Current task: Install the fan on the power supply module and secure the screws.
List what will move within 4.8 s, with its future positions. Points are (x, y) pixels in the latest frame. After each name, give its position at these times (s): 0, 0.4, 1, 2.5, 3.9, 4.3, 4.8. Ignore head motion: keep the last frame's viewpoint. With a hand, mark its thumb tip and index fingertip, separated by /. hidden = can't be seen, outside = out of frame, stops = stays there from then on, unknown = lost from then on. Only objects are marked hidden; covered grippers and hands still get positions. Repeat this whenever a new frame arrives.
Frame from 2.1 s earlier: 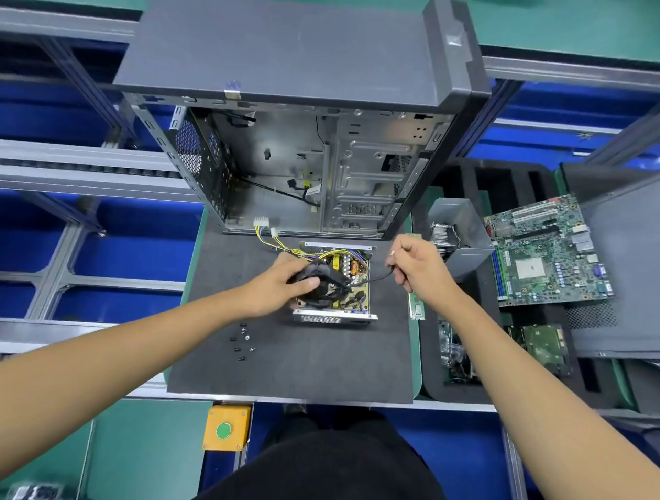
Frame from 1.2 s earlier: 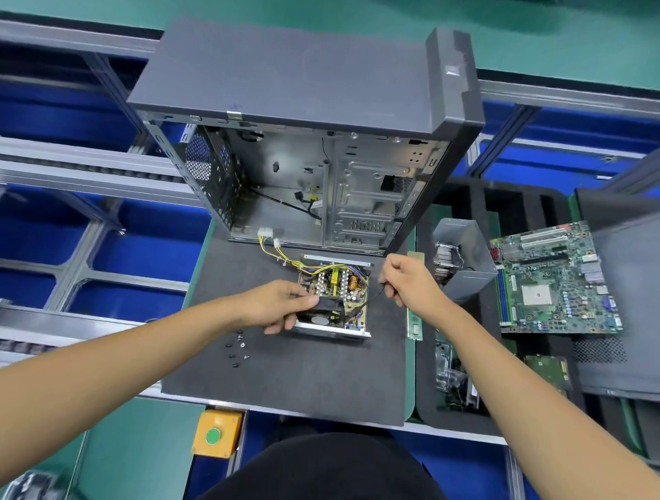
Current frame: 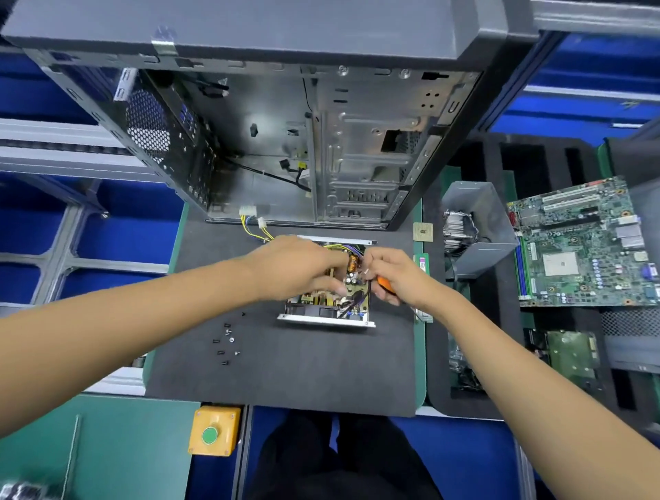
orange and black screwdriver: (390, 288) (380, 278) (396, 307) hidden (389, 300) stops
left hand: (347, 290)/(333, 274) (376, 285)/(362, 266) (369, 296)/(370, 292) (365, 303)/(364, 304) (369, 304)/(362, 289) (366, 302)/(355, 287) (353, 294)/(353, 288)
right hand: (365, 273)/(370, 276) (370, 260)/(369, 273) (387, 286)/(380, 291) (386, 285)/(380, 287) stops

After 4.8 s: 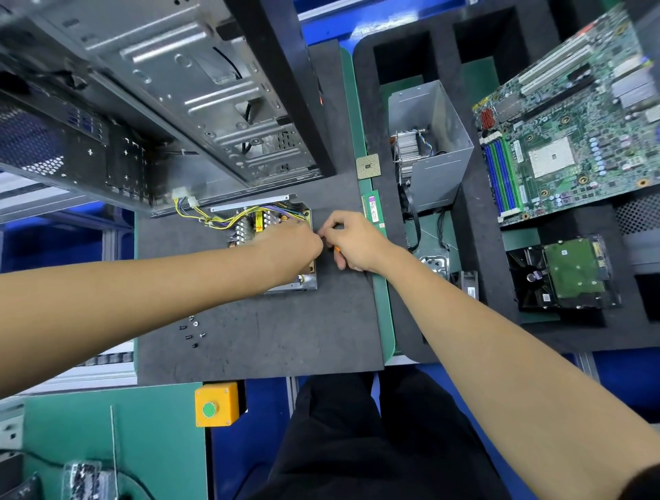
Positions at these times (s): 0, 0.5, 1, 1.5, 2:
left hand: (294, 255)/(297, 248) (311, 256)/(308, 250) (298, 251)/(298, 248) (294, 261)/(298, 263) (305, 250)/(311, 245)

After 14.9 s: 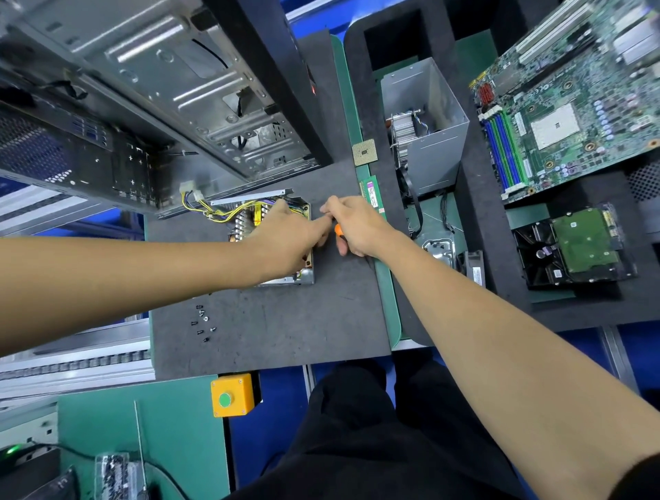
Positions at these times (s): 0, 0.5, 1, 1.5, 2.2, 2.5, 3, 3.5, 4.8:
metal power supply unit with yellow wires: (269, 243) (267, 244) (263, 246) (262, 250) (264, 244) (263, 247) (263, 248) (263, 245) (247, 277)
left hand: (298, 248)/(318, 232) (296, 243)/(318, 235) (303, 250)/(321, 241) (302, 265)/(317, 244) (299, 257)/(311, 259) (301, 263)/(306, 262) (294, 265)/(301, 259) (296, 263)/(313, 261) (212, 257)/(231, 245)
right hand: (330, 202)/(321, 218) (331, 203)/(320, 217) (331, 201)/(321, 219) (330, 202)/(320, 225) (331, 201)/(322, 220) (333, 201)/(322, 220) (334, 200)/(323, 219) (333, 201)/(319, 220) (270, 259)/(272, 258)

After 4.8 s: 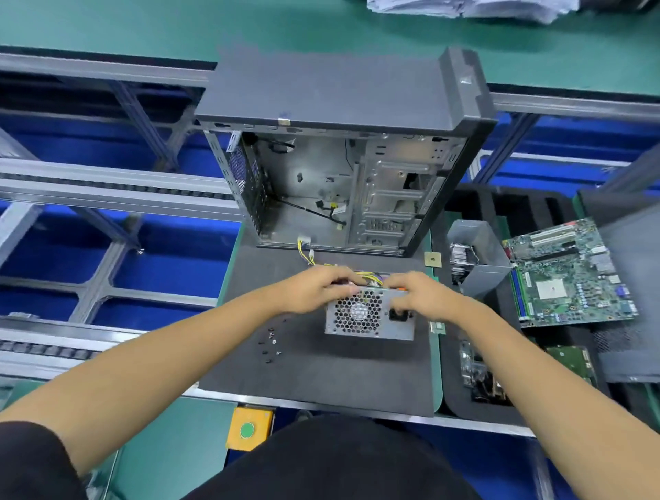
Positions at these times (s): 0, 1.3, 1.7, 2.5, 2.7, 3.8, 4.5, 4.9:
metal power supply unit with yellow wires: (370, 312) (366, 297) stops
orange and black screwdriver: hidden (425, 293) (422, 294) (424, 292) (409, 268) (404, 202) (405, 194) (391, 193)
small screw: hidden hidden hidden hidden (318, 286) (369, 251) (362, 236) (345, 233)
left hand: (354, 289)/(362, 286) (348, 259)/(346, 278) (253, 333)/(251, 322) (279, 296)/(273, 295) (310, 282)/(312, 283) (364, 253)/(364, 252) (361, 237)/(368, 243) (339, 236)/(342, 237)
right hand: (392, 305)/(384, 305) (394, 286)/(387, 287) (392, 286)/(389, 279) (394, 286)/(379, 285) (392, 263)/(384, 267) (404, 169)/(420, 157) (409, 166)/(423, 161) (401, 170)/(401, 178)

